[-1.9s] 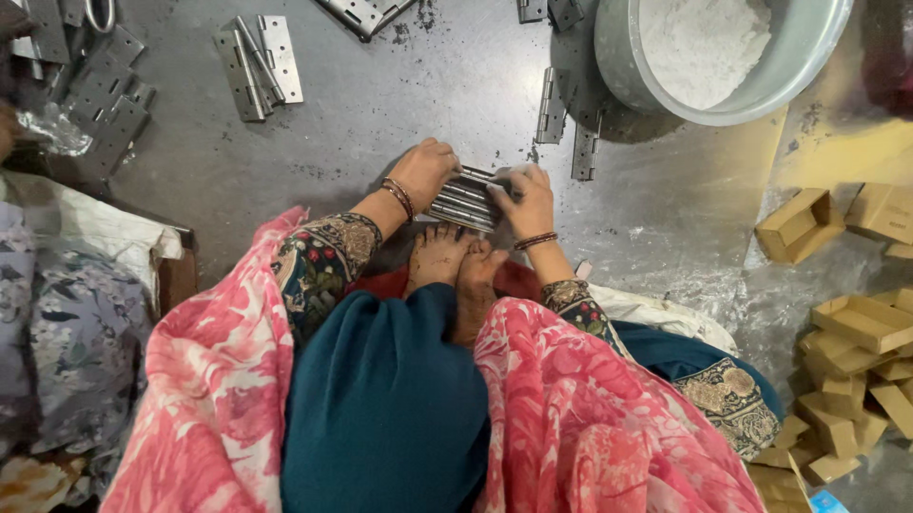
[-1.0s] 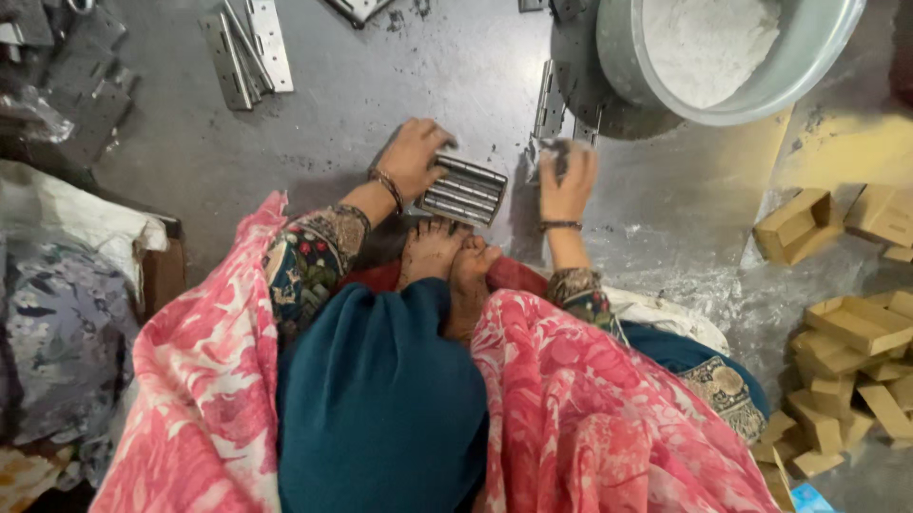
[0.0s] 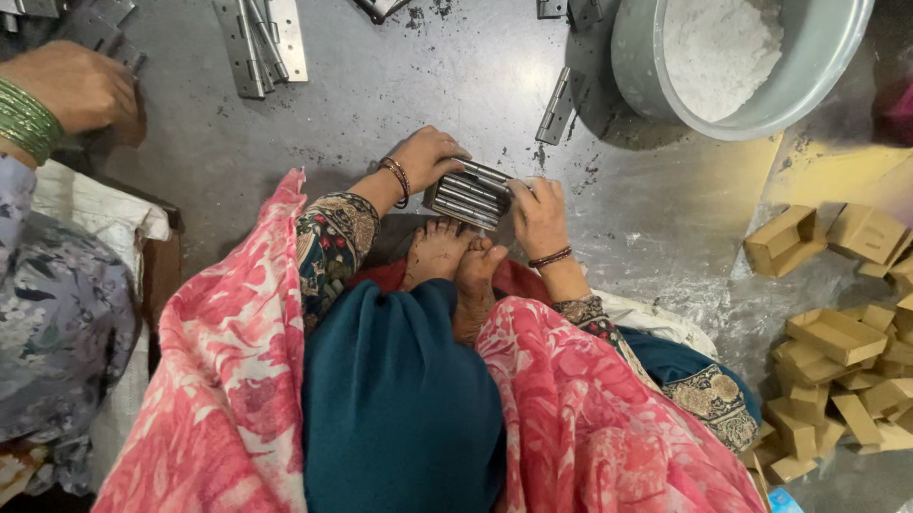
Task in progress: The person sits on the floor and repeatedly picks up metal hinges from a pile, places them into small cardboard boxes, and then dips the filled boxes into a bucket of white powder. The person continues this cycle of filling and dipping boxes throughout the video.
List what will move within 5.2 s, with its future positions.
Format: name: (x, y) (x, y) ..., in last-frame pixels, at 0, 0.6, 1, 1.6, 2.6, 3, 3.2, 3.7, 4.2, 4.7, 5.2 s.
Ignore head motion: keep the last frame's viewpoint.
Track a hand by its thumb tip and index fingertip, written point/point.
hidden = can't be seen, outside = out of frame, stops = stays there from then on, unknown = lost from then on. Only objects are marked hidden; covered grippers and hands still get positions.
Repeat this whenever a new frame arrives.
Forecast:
cardboard box full of hinges: (469, 195) (457, 188) (463, 189) (471, 201) (469, 194) (473, 191) (480, 190) (659, 174) (868, 139) stops
small open cardboard box: (783, 241) (783, 241) (783, 241) (783, 241) (783, 241) (783, 241) (783, 241) (783, 241) (790, 241) (467, 152) (458, 167)
steel hinge: (556, 105) (556, 105) (556, 105) (556, 105) (556, 105) (556, 105) (556, 105) (556, 105) (556, 105) (556, 105) (566, 123)
left hand: (459, 163)/(464, 155) (455, 180)/(455, 157) (450, 175)/(452, 141) (432, 191)/(437, 160) (431, 175)/(441, 152) (429, 168)/(442, 150) (427, 164)/(437, 144) (428, 172)/(436, 148) (434, 172)/(445, 148) (449, 189)/(486, 164) (432, 198)/(441, 187)
right hand: (517, 201)/(509, 181) (455, 208)/(468, 146) (499, 159)/(524, 104) (655, 104)/(641, 96) (474, 210)/(462, 191) (491, 207)/(472, 176) (451, 223)/(437, 187) (672, 218)/(649, 198) (760, 234)/(771, 236) (509, 196)/(508, 182) (560, 152)/(589, 121)

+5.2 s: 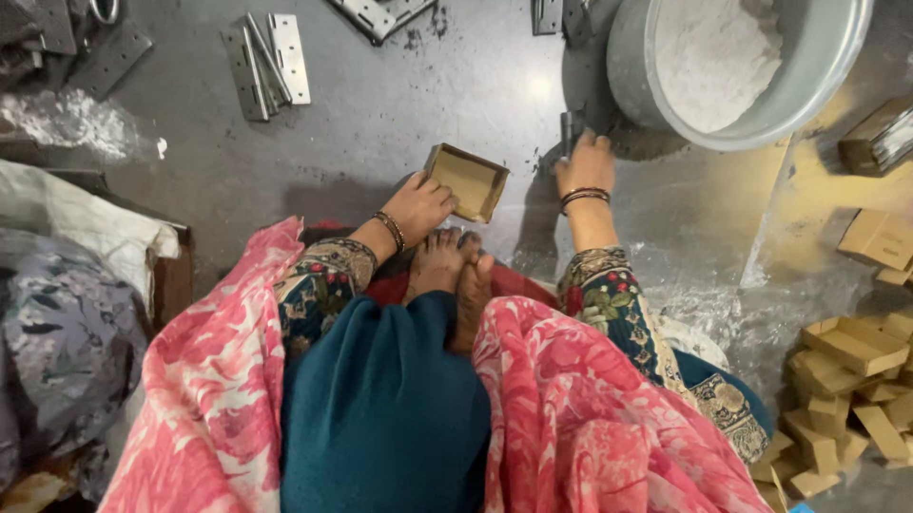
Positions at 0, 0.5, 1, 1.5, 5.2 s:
small open cardboard box: (465, 182) (469, 197) (475, 198) (482, 201) (473, 188)
steel hinge: (569, 135) (484, 189) (476, 198) (466, 203) (472, 223)
left hand: (439, 214)/(449, 203) (448, 229)/(457, 219) stops
right hand: (563, 164)/(590, 134) (496, 209)/(501, 191) (488, 214)/(491, 204) (477, 218)/(479, 203) (521, 131)/(534, 80)

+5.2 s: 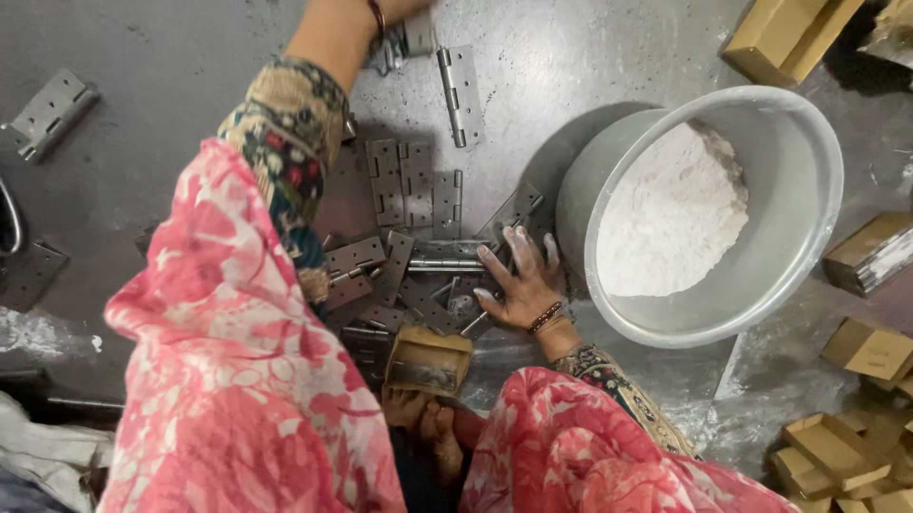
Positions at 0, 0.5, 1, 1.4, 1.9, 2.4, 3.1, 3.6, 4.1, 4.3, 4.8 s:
small open cardboard box: (428, 361) (428, 361) (428, 361) (428, 361) (428, 361) (428, 361) (459, 347) (453, 341) (461, 345) stops
pile of steel hinges: hidden (397, 232) (395, 221) (395, 221) (382, 218) (390, 246) (402, 287) stops
steel hinge: hidden hidden hidden hidden hidden hidden (512, 307) (568, 322) (460, 357) (457, 370) (466, 374)
right hand: (478, 290)/(483, 247) (496, 272)/(516, 226) (497, 267)/(511, 226) (487, 244)/(502, 202) (397, 187)/(407, 133) (453, 341)/(447, 312) (524, 325)/(520, 303) (562, 336)/(579, 324) (462, 358)/(459, 348) (467, 360)/(468, 353) (493, 308)/(504, 301)

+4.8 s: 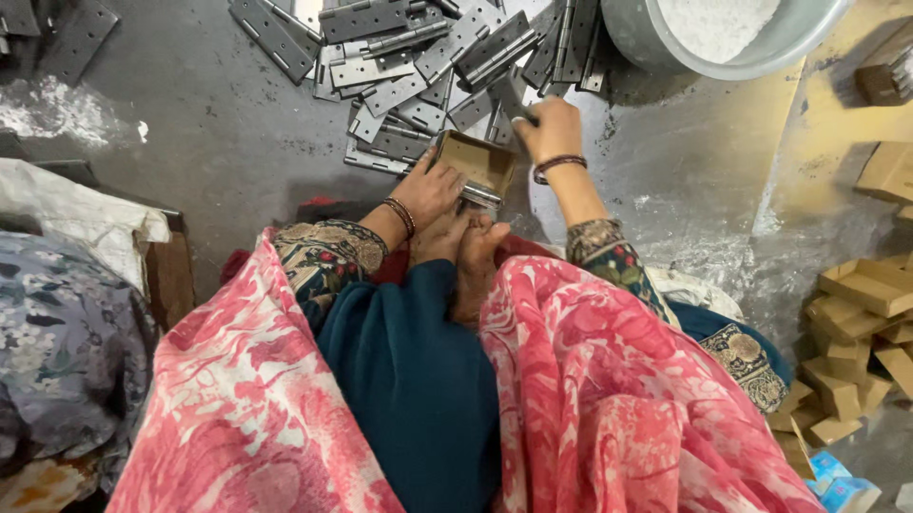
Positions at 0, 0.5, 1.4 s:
steel hinge: (512, 97) (471, 174) (484, 189)
right hand: (513, 121)/(526, 115) (484, 179)/(479, 174) (514, 90)/(508, 78)

